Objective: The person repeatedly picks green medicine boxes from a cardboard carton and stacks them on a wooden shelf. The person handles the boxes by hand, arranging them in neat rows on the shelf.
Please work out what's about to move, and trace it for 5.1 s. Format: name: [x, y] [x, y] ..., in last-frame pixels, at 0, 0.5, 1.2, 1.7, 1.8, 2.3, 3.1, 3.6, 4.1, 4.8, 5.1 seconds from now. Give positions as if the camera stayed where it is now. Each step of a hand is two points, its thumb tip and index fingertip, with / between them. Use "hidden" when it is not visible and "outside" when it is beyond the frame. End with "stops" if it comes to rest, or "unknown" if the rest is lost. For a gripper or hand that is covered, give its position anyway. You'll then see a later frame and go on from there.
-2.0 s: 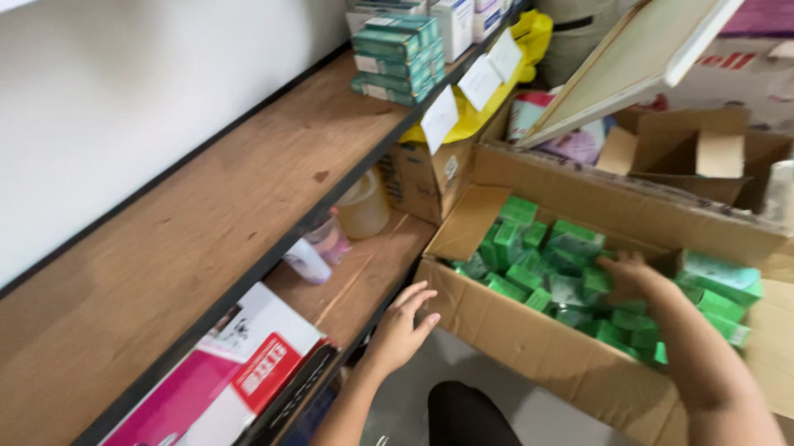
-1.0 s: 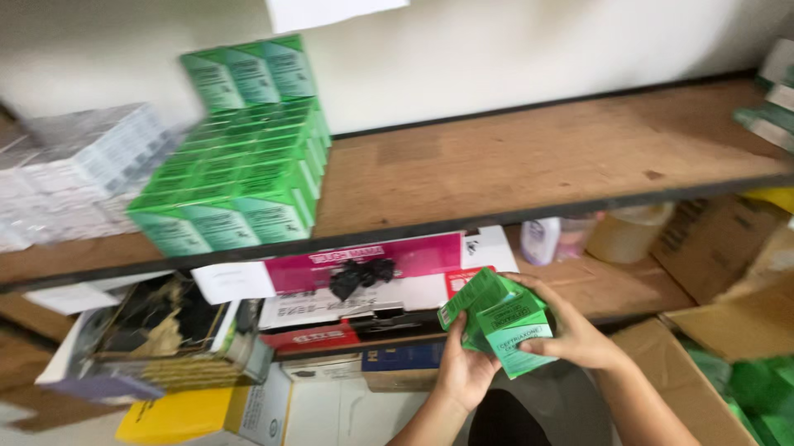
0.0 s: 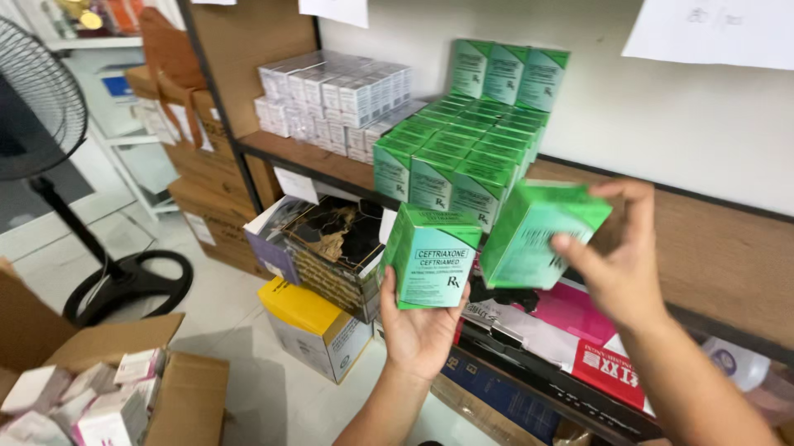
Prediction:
green Ceftriaxone medicine box: [541, 235] [559, 63] [528, 77] [487, 76] stops
green Ceftriaxone medicine box: [437, 260] [351, 203] [385, 129] [401, 141] [405, 148] [455, 55] [515, 62] [534, 65] [510, 68] [517, 76] [517, 75]
green Ceftriaxone medicine box: [397, 242] [313, 185] [340, 116] [373, 127] [377, 132] [400, 77] [462, 45] [491, 74] [484, 71] [450, 70] [457, 71]
left hand: [386, 267]/[424, 249] [304, 211]/[341, 193] [353, 143]/[398, 136] [387, 163]/[428, 150] [390, 169]/[432, 155] [384, 100]/[437, 93] [461, 71]/[446, 54] [482, 93]/[470, 73] [506, 55]/[494, 53] [452, 73]/[446, 61] [459, 84]/[451, 67]
right hand: [556, 239]/[598, 197] [568, 58]/[606, 30] [533, 77]/[557, 41] [442, 161]/[460, 109] [438, 166]/[464, 112] [493, 72]/[534, 22] [529, 68]/[561, 38] [544, 75]/[577, 48] [526, 78]/[556, 50] [540, 102]/[574, 83] [537, 105]/[556, 93]

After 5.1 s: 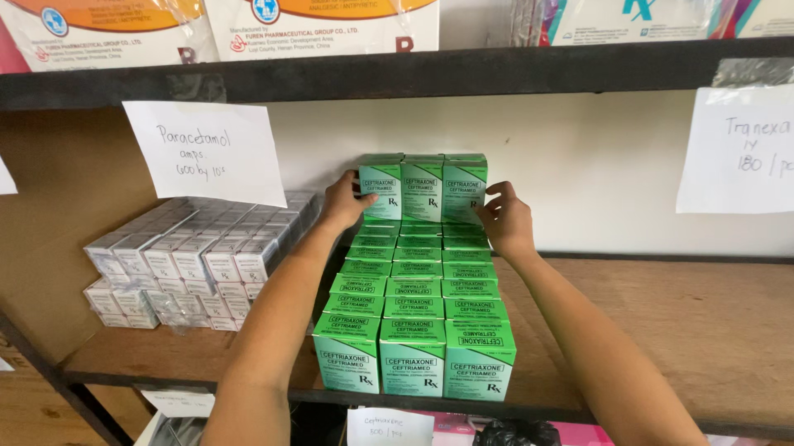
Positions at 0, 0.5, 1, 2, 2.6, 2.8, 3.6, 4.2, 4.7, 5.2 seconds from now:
green Ceftriaxone medicine box: hidden hidden hidden hidden hidden hidden outside outside outside [526, 414]
left hand: [377, 197]/[361, 179] [377, 202]/[362, 187] [378, 205]/[352, 181] outside outside outside outside outside outside [499, 398]/[484, 319]
right hand: [478, 210]/[492, 194] [475, 201]/[486, 201] [469, 204]/[492, 202] outside outside outside outside outside unknown

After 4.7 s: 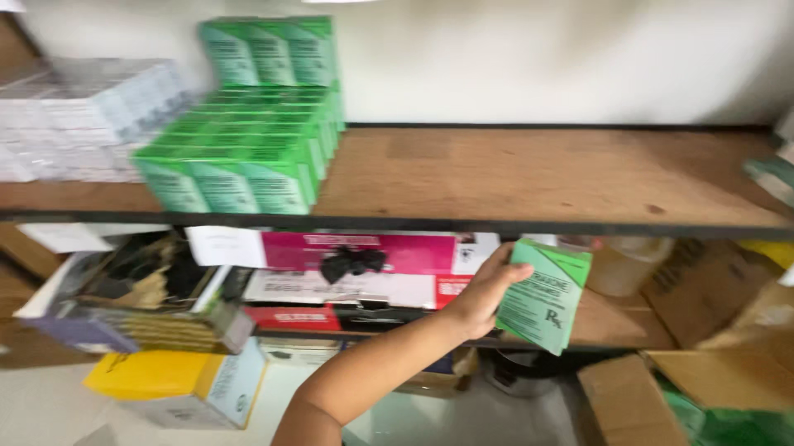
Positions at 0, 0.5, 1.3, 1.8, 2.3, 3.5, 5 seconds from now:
green Ceftriaxone medicine box: [543, 295] [273, 175] [251, 67] [260, 72] [262, 61] [245, 63] [261, 63]
green Ceftriaxone medicine box: [684, 381] [489, 192] [306, 55] [290, 58] [290, 58] [286, 61] [301, 61]
green Ceftriaxone medicine box: hidden [465, 216] [283, 96] [302, 112] [285, 106] [213, 66] [212, 59]
left hand: [526, 268]/[535, 252] [228, 148]/[261, 123] [245, 36]/[233, 28] [266, 63]/[256, 40] [276, 52]/[251, 33] [202, 63]/[187, 43] [250, 95]/[262, 60]

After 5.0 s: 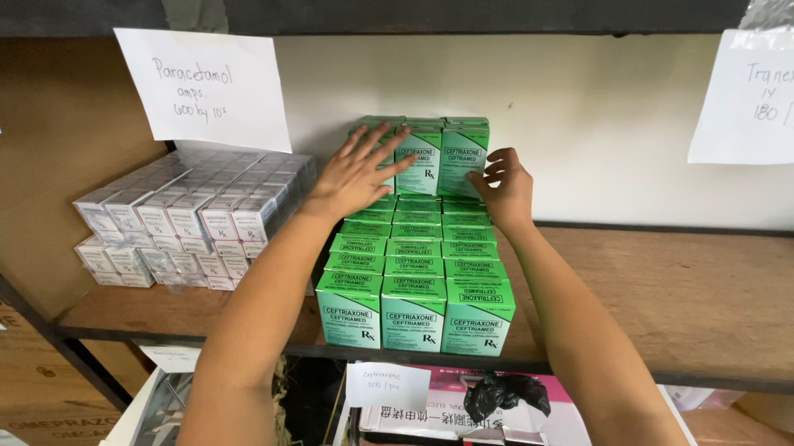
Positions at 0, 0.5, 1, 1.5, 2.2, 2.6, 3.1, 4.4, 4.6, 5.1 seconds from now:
green Ceftriaxone medicine box: hidden hidden hidden hidden outside outside outside outside outside [541, 441]
left hand: [394, 191]/[417, 157] [384, 194]/[402, 171] [395, 186]/[401, 159] [672, 351]/[710, 303] outside outside outside outside outside [512, 422]/[467, 335]
right hand: [470, 176]/[492, 160] [466, 185]/[487, 164] [469, 163]/[497, 151] [709, 343]/[735, 313] outside outside outside unknown

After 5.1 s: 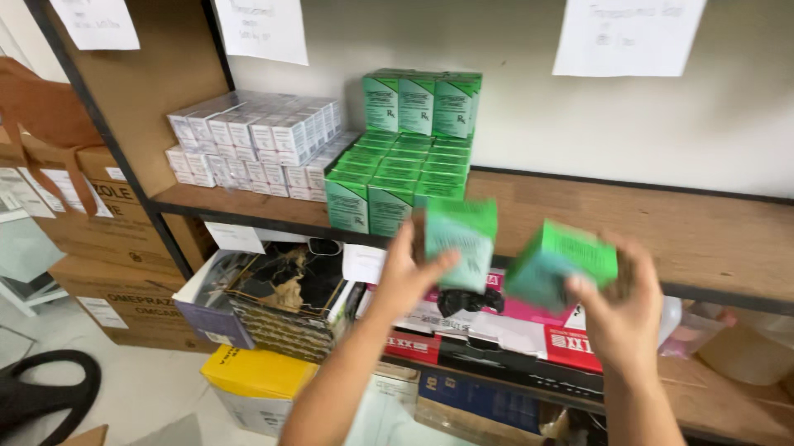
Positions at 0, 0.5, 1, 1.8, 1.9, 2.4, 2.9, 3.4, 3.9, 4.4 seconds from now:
green Ceftriaxone medicine box: [459, 243] [372, 90] [376, 110] [375, 113] [374, 111] [386, 119] stops
green Ceftriaxone medicine box: [558, 266] [419, 93] [416, 112] [408, 113] [405, 111] [425, 122] stops
left hand: [456, 256]/[439, 214] [376, 96]/[357, 74] [380, 112]/[367, 101] [381, 113]/[353, 78] [384, 111]/[357, 67] [605, 241]/[631, 176] outside outside outside outside
right hand: [568, 280]/[601, 240] [424, 83]/[445, 52] [422, 103]/[440, 81] [423, 108]/[445, 78] [430, 105]/[452, 71] [635, 257]/[682, 213] outside outside outside outside

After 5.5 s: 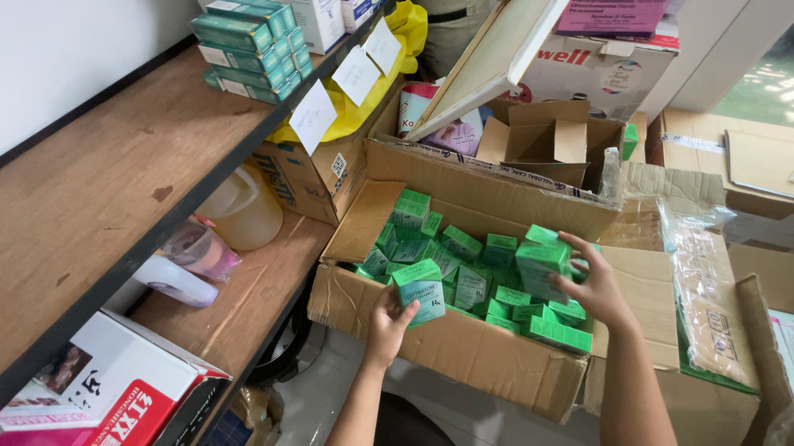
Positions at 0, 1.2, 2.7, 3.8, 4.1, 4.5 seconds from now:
green Ceftriaxone medicine box: [419, 291] outside hidden outside outside hidden
green Ceftriaxone medicine box: [542, 270] outside outside hidden hidden hidden
green Ceftriaxone medicine box: [548, 242] outside hidden outside outside hidden
left hand: [415, 303]/[411, 282] outside unknown
right hand: [552, 280]/[561, 236] outside unknown

